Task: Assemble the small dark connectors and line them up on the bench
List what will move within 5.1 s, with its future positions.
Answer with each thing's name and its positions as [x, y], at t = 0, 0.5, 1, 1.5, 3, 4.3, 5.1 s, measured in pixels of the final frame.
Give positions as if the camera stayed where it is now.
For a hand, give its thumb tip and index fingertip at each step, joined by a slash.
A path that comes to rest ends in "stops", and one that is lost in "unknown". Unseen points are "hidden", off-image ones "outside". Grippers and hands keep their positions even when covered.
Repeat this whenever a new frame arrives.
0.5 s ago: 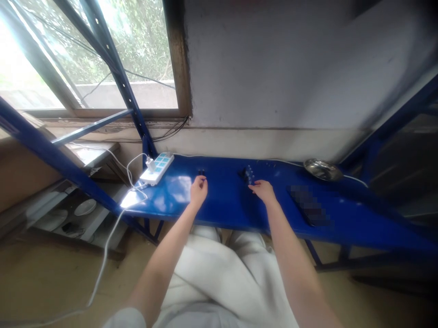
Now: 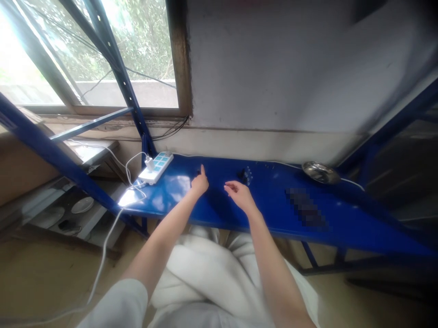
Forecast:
small dark connector: [207, 174] [212, 174] [218, 169] [215, 172] [241, 185] [239, 183] hidden
small metal pin: hidden hidden hidden [226, 174] [255, 187] [250, 188] [247, 188]
left hand: [207, 179]/[202, 167] [209, 170]/[213, 169] [217, 165]/[220, 166] [214, 165]/[215, 172] [243, 187]/[241, 188] [236, 181]/[235, 179] [201, 173]/[203, 166]
right hand: [225, 187]/[225, 185] [232, 174]/[229, 182] [228, 163]/[229, 177] [226, 173]/[225, 172] [253, 189]/[253, 189] [251, 190]/[253, 188] [240, 194]/[239, 191]

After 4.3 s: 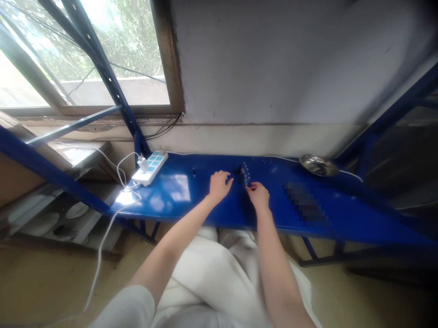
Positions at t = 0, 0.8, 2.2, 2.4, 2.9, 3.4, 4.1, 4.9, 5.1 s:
small dark connector: [194, 170] hidden [220, 173] [222, 174] [221, 176] [216, 173] [221, 171] [220, 159] [233, 172]
small metal pin: hidden hidden hidden hidden [229, 176] [229, 176] [233, 175] [241, 167] [248, 174]
left hand: [232, 178]/[231, 176] [195, 171]/[197, 164] [220, 174]/[222, 173] [221, 174]/[224, 172] [217, 169]/[220, 178] [217, 166]/[213, 182] [225, 173]/[227, 168] [224, 160]/[223, 161] [235, 174]/[232, 172]
right hand: [248, 186]/[249, 184] [236, 192]/[235, 189] [236, 177]/[231, 190] [237, 174]/[233, 188] [232, 173]/[232, 185] [232, 176]/[230, 182] [233, 177]/[232, 176] [242, 173]/[243, 172] [248, 179]/[248, 178]

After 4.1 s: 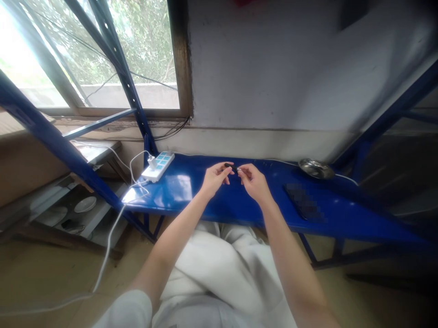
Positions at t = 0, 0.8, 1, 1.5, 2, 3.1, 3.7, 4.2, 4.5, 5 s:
small dark connector: [229, 166] [227, 156] [237, 171] [243, 182] [243, 184] [239, 182] [212, 172] [215, 171] [216, 172] [221, 173]
small metal pin: [238, 170] [246, 165] [251, 172] [251, 185] [250, 187] [249, 187] [236, 175] [220, 173] [221, 172] hidden
left hand: [232, 168]/[233, 164] [231, 158]/[229, 160] [239, 172]/[236, 171] [245, 183]/[244, 183] [245, 186]/[242, 186] [239, 183]/[241, 185] [211, 172]/[210, 173] [210, 174]/[210, 173] [211, 173]/[212, 172] [215, 178]/[221, 170]
right hand: [239, 171]/[238, 171] [246, 171]/[247, 170] [251, 176]/[251, 176] [250, 186]/[251, 187] [249, 188]/[249, 188] [248, 188]/[249, 188] [237, 179]/[236, 180] [222, 178]/[222, 179] stops

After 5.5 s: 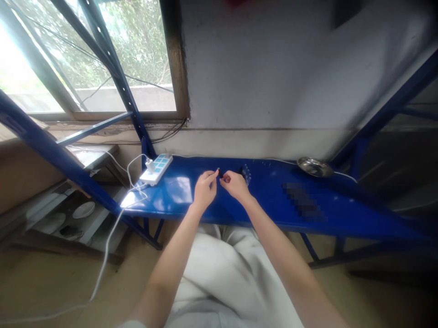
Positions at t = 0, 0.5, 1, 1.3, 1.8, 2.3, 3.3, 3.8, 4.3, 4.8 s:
small dark connector: [219, 176] [216, 176] [206, 171] stops
small metal pin: hidden hidden hidden hidden [248, 183] [248, 185] [248, 184] [236, 181] [236, 182] hidden
left hand: [215, 179]/[220, 172] [221, 179]/[220, 182] [209, 174]/[207, 175] [206, 178]/[205, 179] [205, 179]/[203, 178] [233, 187]/[236, 178] [235, 178]/[236, 176] [231, 177]/[233, 175] [233, 178]/[235, 175] [236, 183]/[237, 182]
right hand: [222, 180]/[223, 182] [220, 183]/[221, 184] [231, 180]/[229, 174] [239, 175]/[237, 171] [255, 178]/[255, 177] [250, 187]/[251, 185] [247, 185]/[248, 185] [237, 182]/[237, 183] stops

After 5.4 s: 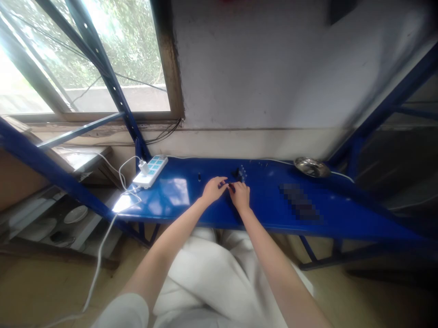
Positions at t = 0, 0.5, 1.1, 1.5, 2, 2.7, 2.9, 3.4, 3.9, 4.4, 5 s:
small dark connector: [228, 183] [213, 181] [204, 177] stops
small metal pin: hidden hidden hidden hidden [242, 181] [244, 181] [243, 181] [257, 179] [251, 178] stops
left hand: [226, 185]/[228, 180] [192, 185]/[192, 182] [194, 185]/[196, 185] [193, 185]/[195, 185] [194, 185]/[196, 185] [200, 188]/[203, 187] [202, 188]/[205, 187] [236, 187]/[238, 179] [242, 181]/[240, 180] [238, 185]/[235, 184] [236, 185]/[234, 179]
right hand: [230, 186]/[230, 187] [211, 182]/[211, 183] [204, 181]/[204, 181] [203, 181]/[204, 180] [216, 182]/[214, 181] [242, 183]/[244, 183] [243, 182]/[243, 183] [253, 181]/[252, 180] [249, 181]/[247, 182] stops

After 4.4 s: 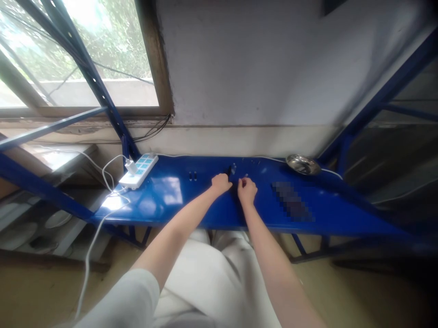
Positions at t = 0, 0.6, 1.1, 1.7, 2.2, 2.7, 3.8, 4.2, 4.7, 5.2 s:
small dark connector: [228, 179] [225, 177] [210, 179] [206, 178] [211, 181] [209, 181] [199, 176] stops
small metal pin: [244, 178] [242, 178] [220, 180] [214, 180] hidden hidden hidden hidden hidden hidden
left hand: [230, 183]/[227, 183] [228, 184]/[226, 178] [218, 179]/[212, 174] [207, 176]/[205, 173] [210, 178]/[212, 177] [207, 181]/[209, 177] [193, 184]/[196, 185] [196, 185]/[199, 186] [206, 189]/[208, 188] [229, 184]/[228, 176]
right hand: [242, 180]/[241, 181] [240, 181]/[239, 183] [220, 184]/[221, 187] [216, 183]/[217, 187] [216, 182]/[218, 186] [210, 184]/[212, 186] [199, 183]/[199, 181] [231, 180]/[230, 177] [240, 182]/[239, 183] [240, 182]/[240, 182]

